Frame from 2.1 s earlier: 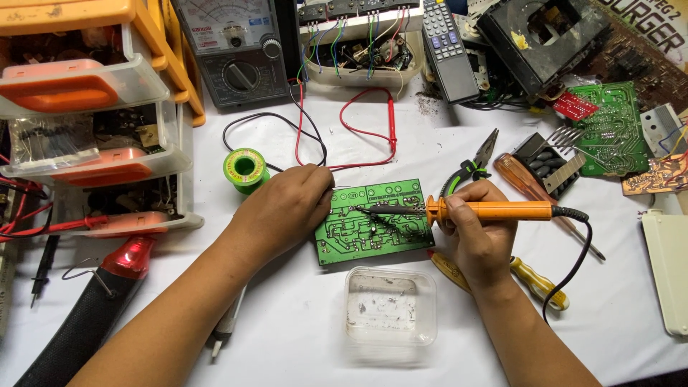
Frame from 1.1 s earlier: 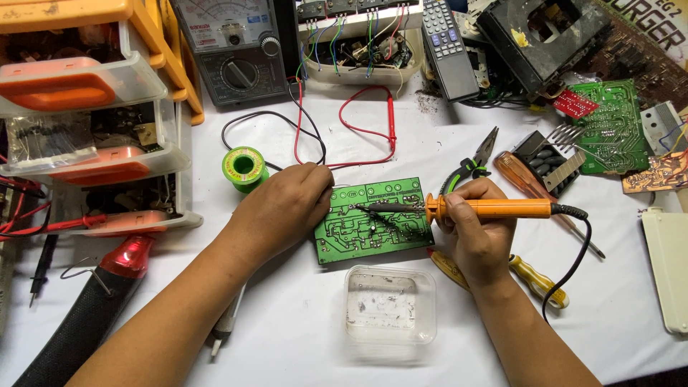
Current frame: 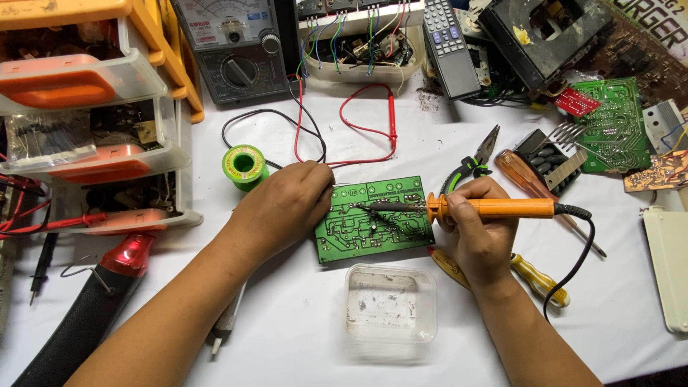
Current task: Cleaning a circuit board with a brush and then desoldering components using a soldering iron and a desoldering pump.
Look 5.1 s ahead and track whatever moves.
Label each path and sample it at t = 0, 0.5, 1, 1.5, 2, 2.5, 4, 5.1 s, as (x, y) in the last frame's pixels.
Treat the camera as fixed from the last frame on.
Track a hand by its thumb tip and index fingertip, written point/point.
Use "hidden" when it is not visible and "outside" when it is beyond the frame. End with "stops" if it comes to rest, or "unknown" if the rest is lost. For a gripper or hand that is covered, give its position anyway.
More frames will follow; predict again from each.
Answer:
orange soldering iron: (476, 209) (477, 208) (476, 211) (476, 222) (473, 221) (470, 234) (467, 246) (474, 250)
right hand: (454, 193)/(451, 200) (454, 193)/(451, 200) (452, 196)/(451, 203) (455, 203)/(451, 206) (453, 203)/(451, 205) (445, 215)/(445, 217) (439, 229)/(442, 233) (444, 228)/(446, 233)

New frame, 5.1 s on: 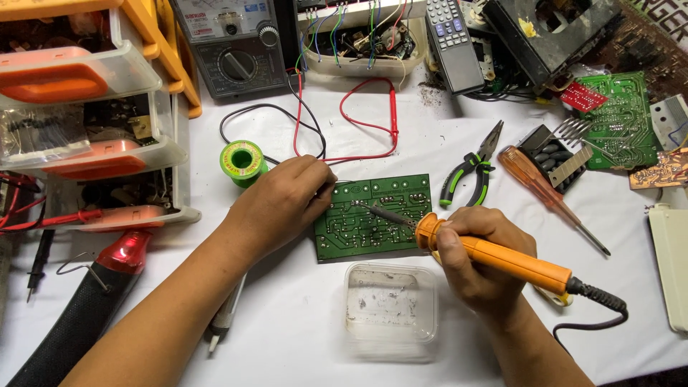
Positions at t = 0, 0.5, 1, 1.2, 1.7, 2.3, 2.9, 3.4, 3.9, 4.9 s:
orange soldering iron: (476, 249) (465, 257) (478, 239) (480, 242) (469, 256) (475, 245) (499, 227) (487, 208) (471, 209) (469, 209)
left hand: (332, 187)/(329, 185) (332, 188)/(328, 185) (326, 189)/(326, 186) (326, 189)/(325, 186) (327, 189)/(326, 186) (326, 190)/(325, 187) (327, 186)/(328, 182) (326, 194)/(325, 191) (327, 199)/(326, 196) (327, 202)/(326, 197)
right hand: (446, 227)/(448, 232) (434, 234)/(437, 237) (450, 218)/(452, 224) (451, 221)/(453, 227) (438, 233)/(444, 237) (448, 223)/(450, 227) (478, 202)/(472, 210) (467, 187)/(460, 199) (453, 191)/(447, 199) (450, 192)/(445, 199)

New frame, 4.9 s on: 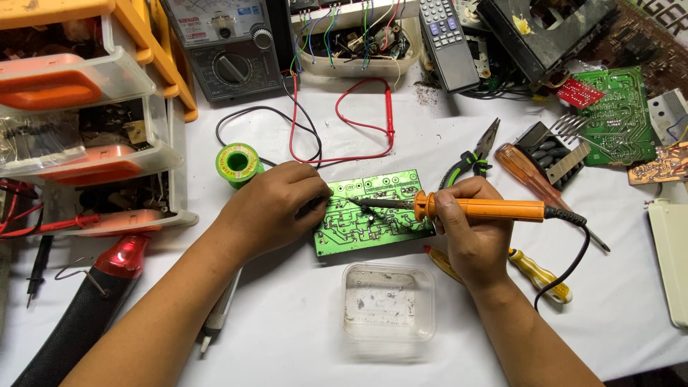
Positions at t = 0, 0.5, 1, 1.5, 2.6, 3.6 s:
orange soldering iron: (466, 207) (465, 207) (464, 207) (467, 207) (481, 206) (558, 199)
left hand: (323, 203)/(322, 198) (322, 203)/(326, 197) (323, 201)/(329, 199) (324, 185)/(329, 181) (325, 191)/(323, 185) (330, 267)/(332, 167)
right hand: (446, 191)/(441, 198) (445, 191)/(440, 198) (445, 192)/(440, 198) (447, 190)/(442, 198) (459, 188)/(454, 198) (542, 179)/(540, 190)

